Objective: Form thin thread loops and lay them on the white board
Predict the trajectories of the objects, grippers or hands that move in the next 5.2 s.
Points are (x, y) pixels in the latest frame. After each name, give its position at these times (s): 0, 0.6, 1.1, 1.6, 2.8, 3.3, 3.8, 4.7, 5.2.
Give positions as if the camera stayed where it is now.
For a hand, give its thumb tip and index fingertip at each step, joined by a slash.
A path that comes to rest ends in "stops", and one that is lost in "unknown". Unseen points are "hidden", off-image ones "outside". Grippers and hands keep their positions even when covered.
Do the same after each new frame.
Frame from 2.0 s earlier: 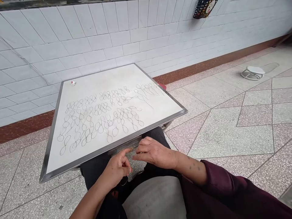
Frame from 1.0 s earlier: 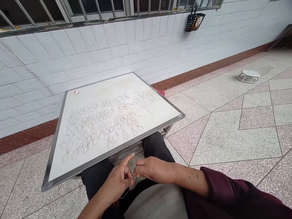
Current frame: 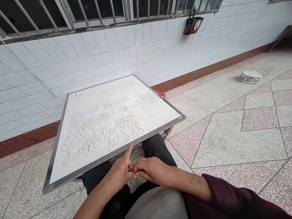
thin pale thread: (136, 176) (128, 155) (131, 151) (134, 153) (132, 156) (129, 160) stops
left hand: (135, 176)/(132, 144) (120, 145)/(116, 133) (130, 154)/(123, 144) (133, 157)/(127, 144) (132, 158)/(128, 145) (126, 155)/(122, 146) (122, 154)/(118, 146) (126, 155)/(122, 147) (130, 156)/(127, 147)
right hand: (137, 175)/(135, 174) (135, 159)/(139, 160) (135, 155)/(137, 157) (135, 158)/(138, 161) (132, 160)/(136, 163) (131, 165)/(131, 167) (133, 166)/(131, 169) (130, 166)/(131, 167) (131, 162)/(130, 167)

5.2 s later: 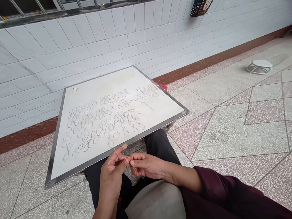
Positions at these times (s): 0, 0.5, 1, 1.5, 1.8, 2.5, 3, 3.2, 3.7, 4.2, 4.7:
thin pale thread: (129, 159) (128, 157) (126, 156) (126, 151) (126, 154) (126, 155) (123, 158) (123, 158) (123, 158) (129, 155) (134, 155)
left hand: (129, 156)/(126, 146) (127, 153)/(122, 143) (126, 150)/(121, 143) (126, 150)/(122, 144) (125, 150)/(121, 144) (125, 151)/(121, 145) (119, 149)/(116, 148) (119, 150)/(115, 147) (119, 150)/(115, 145) (131, 154)/(124, 142) (135, 157)/(130, 144)
right hand: (130, 162)/(130, 167) (129, 163)/(131, 162) (127, 164)/(130, 161) (130, 160)/(130, 163) (132, 161)/(133, 163) (129, 162)/(128, 163) (133, 168)/(131, 169) (135, 168)/(132, 169) (135, 169)/(133, 169) (131, 154)/(130, 152) (134, 152)/(133, 153)

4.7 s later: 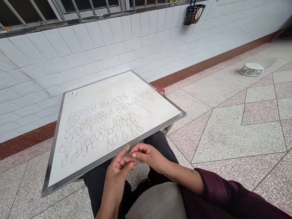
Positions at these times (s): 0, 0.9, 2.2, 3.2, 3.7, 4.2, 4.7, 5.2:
thin pale thread: (132, 158) (130, 164) (123, 161) stops
left hand: (134, 160)/(129, 147) (133, 166)/(130, 152) (129, 166)/(122, 152) (124, 160)/(121, 152) (123, 159)/(123, 151) (124, 162)/(124, 153) (123, 162)/(121, 153) (124, 162)/(121, 152)
right hand: (132, 155)/(131, 156) (129, 163)/(129, 162) (125, 166)/(124, 160) (122, 171)/(123, 161) (123, 168)/(125, 162) (124, 171)/(125, 164) (125, 170)/(125, 166) (125, 168)/(124, 163)

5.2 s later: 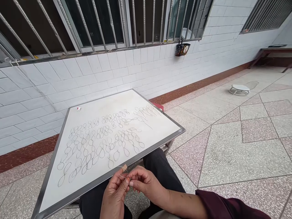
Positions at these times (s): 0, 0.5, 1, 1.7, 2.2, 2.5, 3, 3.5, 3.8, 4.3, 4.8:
thin pale thread: (126, 176) (127, 176) (126, 176) (126, 177) (121, 177) (121, 181) (119, 178) (126, 176) (128, 175) stops
left hand: (128, 177)/(125, 167) (128, 176)/(125, 167) (129, 177)/(125, 167) (129, 176)/(122, 165) (123, 176)/(111, 164) (115, 174)/(104, 165) (109, 171)/(96, 165) (121, 171)/(114, 162) (123, 172)/(116, 162) (120, 172)/(116, 166) (126, 173)/(123, 168)
right hand: (129, 185)/(128, 180) (129, 184)/(129, 179) (129, 185)/(129, 181) (129, 185)/(133, 184) (131, 187)/(133, 191) (132, 186)/(134, 190) (137, 181)/(139, 186) (132, 180)/(131, 181) (133, 179)/(133, 181) (133, 182)/(133, 184) (129, 169)/(130, 171)

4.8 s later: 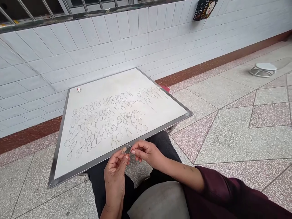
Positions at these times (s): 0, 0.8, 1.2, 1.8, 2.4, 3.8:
left hand: (127, 155)/(124, 149) (131, 153)/(130, 153) (130, 153)/(128, 152) (131, 156)/(127, 151) (131, 158)/(125, 151) (130, 159)/(128, 152)
right hand: (131, 152)/(132, 153) (131, 150)/(133, 149) (131, 150)/(132, 149) (130, 154)/(131, 153) (130, 167)/(130, 157) (133, 166)/(132, 159)

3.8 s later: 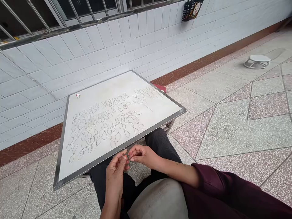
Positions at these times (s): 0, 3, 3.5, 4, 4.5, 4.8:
thin pale thread: (128, 157) (122, 152) (121, 150) (122, 147) (126, 144) (128, 146)
right hand: (130, 162)/(130, 156) (129, 163)/(131, 153) (128, 157)/(129, 156) (128, 152)/(129, 152) (127, 149)/(130, 147) (127, 145)/(127, 142)

